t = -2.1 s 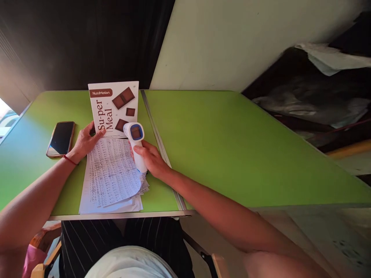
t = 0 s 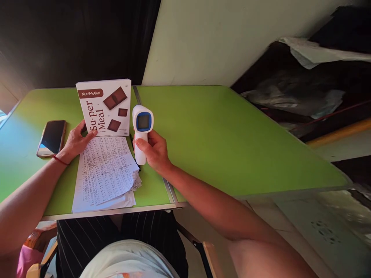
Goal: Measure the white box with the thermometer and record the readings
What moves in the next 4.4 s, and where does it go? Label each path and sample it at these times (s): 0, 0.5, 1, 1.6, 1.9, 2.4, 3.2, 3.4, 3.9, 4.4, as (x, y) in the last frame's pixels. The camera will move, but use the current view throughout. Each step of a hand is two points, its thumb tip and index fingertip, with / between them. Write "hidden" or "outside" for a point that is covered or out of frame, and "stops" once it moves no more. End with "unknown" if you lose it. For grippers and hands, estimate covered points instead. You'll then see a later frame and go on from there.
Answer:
white infrared thermometer: (141, 133) (144, 129) (150, 128) (153, 133) stops
black pen: (134, 148) (134, 148) (134, 148) (136, 145) (143, 144) (155, 144) stops
left hand: (99, 130)/(96, 125) (99, 132)/(91, 116) (98, 133)/(88, 117) (99, 142)/(91, 126) (98, 145)/(91, 128) (98, 145)/(91, 129) (105, 150)/(93, 125) stops
right hand: (134, 138)/(134, 135) (135, 132)/(140, 132) (147, 137)/(151, 133) (137, 148)/(132, 140) (144, 136)/(136, 130) (142, 135)/(136, 136) (134, 152)/(137, 152) stops

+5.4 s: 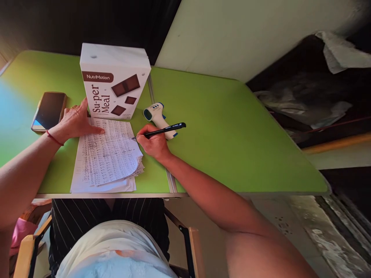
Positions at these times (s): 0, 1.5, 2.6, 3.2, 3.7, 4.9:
white Super Meal box: (114, 83) (114, 83) (111, 84) (105, 74) (111, 79) (111, 82)
white infrared thermometer: (159, 120) (159, 120) (153, 116) (134, 108) (126, 116) (123, 126)
black pen: (159, 131) (160, 131) (142, 144) stops
left hand: (104, 132)/(93, 104) (103, 132)/(93, 103) (103, 113)/(96, 97) (95, 100)/(94, 102) (95, 101)/(92, 92) (98, 113)/(98, 103)
right hand: (136, 137)/(140, 138) (137, 137)/(141, 138) (147, 125)/(150, 115) (125, 112)/(127, 114) (116, 119)/(120, 123) (113, 124)/(114, 130)

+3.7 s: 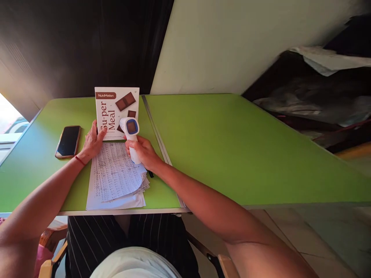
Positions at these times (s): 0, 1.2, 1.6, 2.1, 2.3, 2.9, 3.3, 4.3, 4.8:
white infrared thermometer: (132, 138) (130, 147) (130, 147) (129, 147) (129, 147) (129, 147) (132, 145) (173, 136) (170, 138)
left hand: (106, 128)/(104, 121) (109, 137)/(108, 129) (109, 137)/(108, 130) (110, 139)/(109, 129) (110, 139)/(109, 129) (110, 139)/(109, 130) (110, 139)/(106, 122) (102, 135)/(96, 125) (102, 140)/(94, 134)
right hand: (124, 141)/(128, 144) (122, 145)/(124, 150) (122, 145)/(124, 150) (122, 145)/(123, 150) (121, 145)/(123, 150) (121, 145)/(123, 150) (124, 144)/(125, 149) (164, 139)/(173, 141) (159, 137)/(165, 135)

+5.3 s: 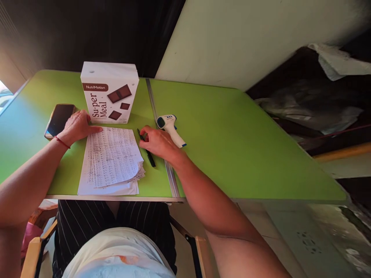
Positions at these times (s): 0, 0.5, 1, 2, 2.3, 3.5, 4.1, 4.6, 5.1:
black pen: (147, 148) (166, 137) (165, 143) (161, 144) (162, 144) (163, 143) (163, 143) (164, 143) (167, 142)
left hand: (99, 130)/(90, 123) (105, 134)/(90, 132) (107, 139)/(92, 131) stops
right hand: (141, 141)/(138, 136) (147, 127)/(141, 132) (142, 144)/(146, 145) (138, 145)/(144, 148) (138, 144)/(145, 147) (140, 145)/(146, 147) (141, 144)/(146, 147) (143, 144)/(147, 146) (144, 141)/(147, 144)

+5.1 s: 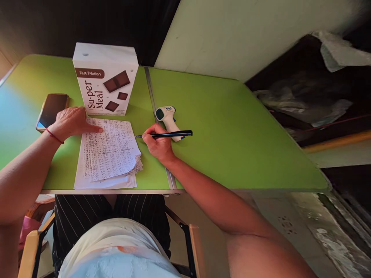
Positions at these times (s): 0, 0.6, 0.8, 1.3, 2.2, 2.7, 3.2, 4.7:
white Super Meal box: (106, 81) (106, 81) (106, 82) (116, 86) (124, 91) (124, 92) (124, 92) (104, 79)
white infrared thermometer: (169, 122) (169, 122) (168, 118) (152, 123) (139, 128) (139, 131) (141, 131) hidden
black pen: (164, 134) (141, 141) (141, 141) (141, 141) (141, 141) (141, 141) hidden (158, 125)
left hand: (104, 132)/(86, 126) (97, 112)/(89, 91) (99, 109)/(91, 92) (109, 109)/(105, 105) (111, 120)/(108, 106) (113, 123)/(109, 110) (112, 121)/(108, 109) unknown
right hand: (141, 134)/(144, 137) (150, 127)/(143, 121) (156, 123)/(165, 122) (136, 126)/(131, 126) (127, 131)/(130, 136) (125, 133)/(129, 138) (126, 136)/(129, 138) (148, 123)/(149, 116)

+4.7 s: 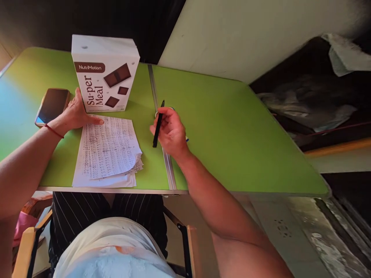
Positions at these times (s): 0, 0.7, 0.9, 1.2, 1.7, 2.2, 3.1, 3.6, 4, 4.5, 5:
black pen: (159, 124) (162, 135) (161, 135) (160, 137) (161, 135) stops
right hand: (149, 122)/(151, 115) (137, 138)/(140, 140) (136, 138)/(140, 141) (135, 139)/(138, 142) (137, 138)/(140, 141) stops

